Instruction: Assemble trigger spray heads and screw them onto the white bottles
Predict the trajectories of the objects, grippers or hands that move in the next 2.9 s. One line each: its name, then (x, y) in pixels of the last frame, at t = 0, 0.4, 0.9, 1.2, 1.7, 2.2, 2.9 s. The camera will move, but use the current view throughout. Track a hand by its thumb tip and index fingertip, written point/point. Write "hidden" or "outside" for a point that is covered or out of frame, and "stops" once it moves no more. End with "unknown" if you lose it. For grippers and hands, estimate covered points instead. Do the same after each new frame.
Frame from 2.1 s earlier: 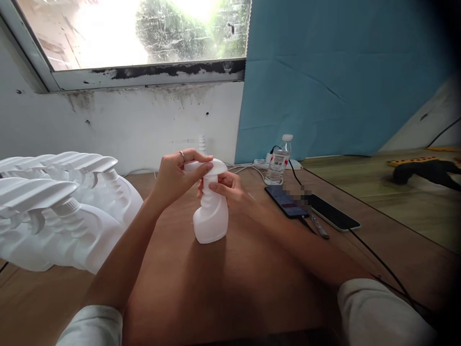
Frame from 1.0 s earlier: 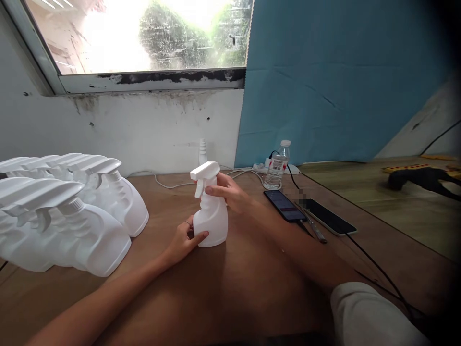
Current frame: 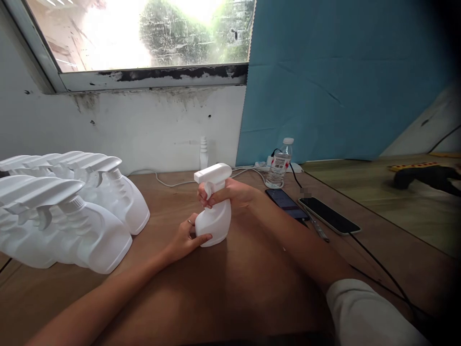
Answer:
white spray bottle with trigger head: (214, 213) (213, 212) (187, 194) (197, 202) (199, 205) stops
left hand: (210, 236)/(206, 225) (210, 234)/(206, 223) (191, 211)/(180, 213) (201, 220)/(189, 216) (204, 223)/(193, 217) (184, 170)/(177, 166) (181, 164)/(176, 180)
right hand: (211, 204)/(205, 197) (207, 202)/(201, 194) (187, 209)/(190, 178) (179, 193)/(188, 172) (183, 186)/(194, 179) stops

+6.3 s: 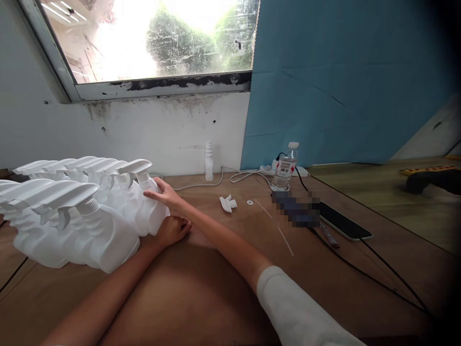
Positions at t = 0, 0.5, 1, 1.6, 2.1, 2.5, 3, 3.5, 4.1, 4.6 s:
white trigger spray head: (228, 204) (228, 204) (228, 205) (228, 214) (225, 221) (226, 222) (224, 223) (230, 224) (229, 219) (229, 226)
thin white dip tube: (277, 227) (277, 227) (277, 227) (277, 227) (277, 227) (277, 227) (277, 227) (277, 227) (263, 213) (261, 189)
small white ring gasket: (250, 202) (249, 202) (249, 203) (228, 211) (227, 218) hidden hidden hidden hidden hidden
left hand: (190, 222)/(183, 233) (204, 219)/(201, 221) (230, 215)/(232, 201) (236, 220)/(232, 217) (232, 229)/(230, 215) (228, 226)/(225, 223) (227, 227)/(223, 226) (229, 230)/(230, 223) (228, 227)/(229, 223) (231, 234)/(231, 219)
right hand: (144, 193)/(145, 185) (234, 195)/(231, 196) (250, 203)/(248, 204) (234, 213)/(232, 215) (233, 224)/(229, 223) (232, 224)/(227, 221) (231, 224)/(219, 219) (269, 219)/(278, 223) (256, 214)/(260, 218) (248, 198)/(244, 195)

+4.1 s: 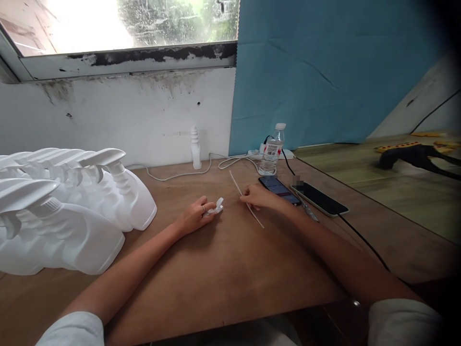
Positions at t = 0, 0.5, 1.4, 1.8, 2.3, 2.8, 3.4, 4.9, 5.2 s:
white plastic bottle: (196, 150) (196, 150) (196, 150) (196, 150) (196, 150) (196, 150) (196, 150) (210, 187) (210, 187)
white trigger spray head: (216, 207) (217, 214) (216, 212) (213, 212) (214, 211) (215, 211) (228, 198) (389, 16) outside
thin white dip tube: (246, 200) (240, 173) (237, 172) (223, 170) (214, 172) (215, 170) (245, 252) (282, 121) (292, 120)
left hand: (216, 214)/(217, 210) (219, 221)/(218, 206) (220, 220)/(219, 209) (220, 217)/(219, 209) (218, 216)/(218, 210) (209, 195)/(212, 192) (206, 166)/(203, 158) (203, 207)/(199, 185) (203, 206)/(199, 185)
right hand: (243, 199)/(247, 203) (233, 184)/(230, 182) (226, 194)/(223, 193) (216, 204)/(218, 209) (213, 203)/(216, 207) (215, 202)/(216, 207) (232, 213)/(227, 214) (381, 50)/(338, 59) (407, 43)/(357, 50)

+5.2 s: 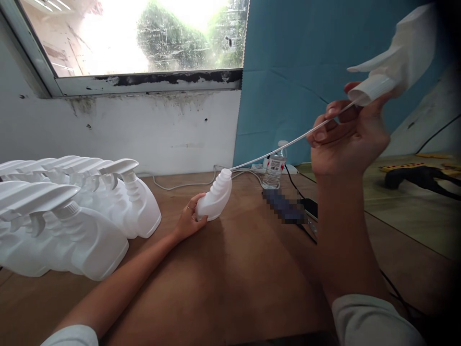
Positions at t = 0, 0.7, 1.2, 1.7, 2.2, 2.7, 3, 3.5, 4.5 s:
white plastic bottle: (215, 198) (215, 200) (214, 202) (212, 205) (212, 206) (211, 205) (211, 206) (212, 209) (214, 210)
white trigger spray head: (398, 58) (220, 157) (211, 159) (211, 160) (211, 161) (209, 162) (210, 163) (211, 164) (211, 168)
left hand: (207, 217)/(204, 195) (209, 220)/(204, 197) (211, 156)/(208, 149) (209, 158)/(209, 154) (210, 159)/(211, 155) (208, 160)/(208, 156) (209, 161)/(209, 157) (209, 163)/(208, 158) (212, 214)/(211, 209)
right hand: (386, 87)/(345, 90) (228, 165)/(216, 167) (220, 170)/(209, 171) (215, 172)/(210, 172) (210, 175)/(210, 169) (210, 175)/(209, 168) (211, 175)/(210, 168) (209, 175)/(208, 174) (206, 189)/(204, 182)

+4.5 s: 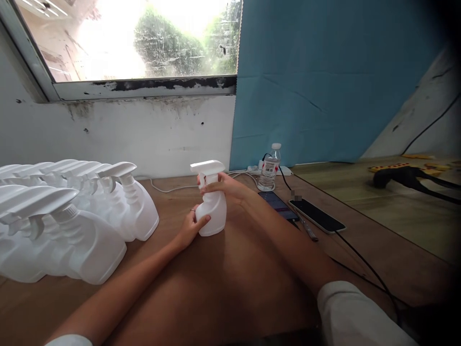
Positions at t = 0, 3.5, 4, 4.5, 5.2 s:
white plastic bottle: (212, 211) (121, 245) (121, 245) (182, 211) (204, 175)
white trigger spray head: (208, 170) (85, 201) (85, 201) (193, 140) (251, 150)

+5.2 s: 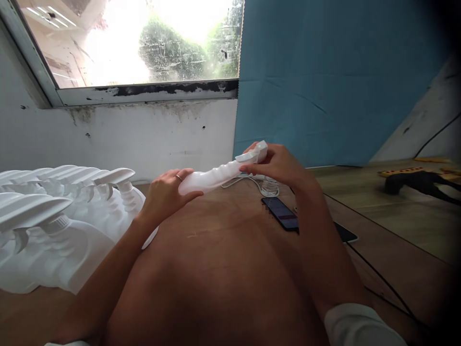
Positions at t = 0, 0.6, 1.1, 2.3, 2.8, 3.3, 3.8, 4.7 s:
white plastic bottle: (204, 181) (198, 216) (201, 179) (205, 169) stops
white trigger spray head: (253, 155) (274, 166) (398, 128) (263, 205) (214, 225) (221, 228) (212, 234) (208, 222)
thin white dip tube: hidden hidden (289, 130) (234, 198) (230, 190) (251, 205) (273, 199) (245, 215)
left hand: (202, 193)/(195, 174) (196, 196)/(198, 209) (200, 178)/(195, 180) (220, 193)/(218, 198) (224, 226)/(222, 214) (226, 236)/(226, 240) (221, 239)/(219, 238) (211, 220)/(212, 218)
right hand: (240, 168)/(245, 161) (255, 186)/(251, 172) (344, 138)/(363, 129) (254, 205)/(253, 200) (230, 222)/(227, 215) (234, 216)/(233, 227) (254, 203)/(254, 215) (247, 214)/(260, 225)

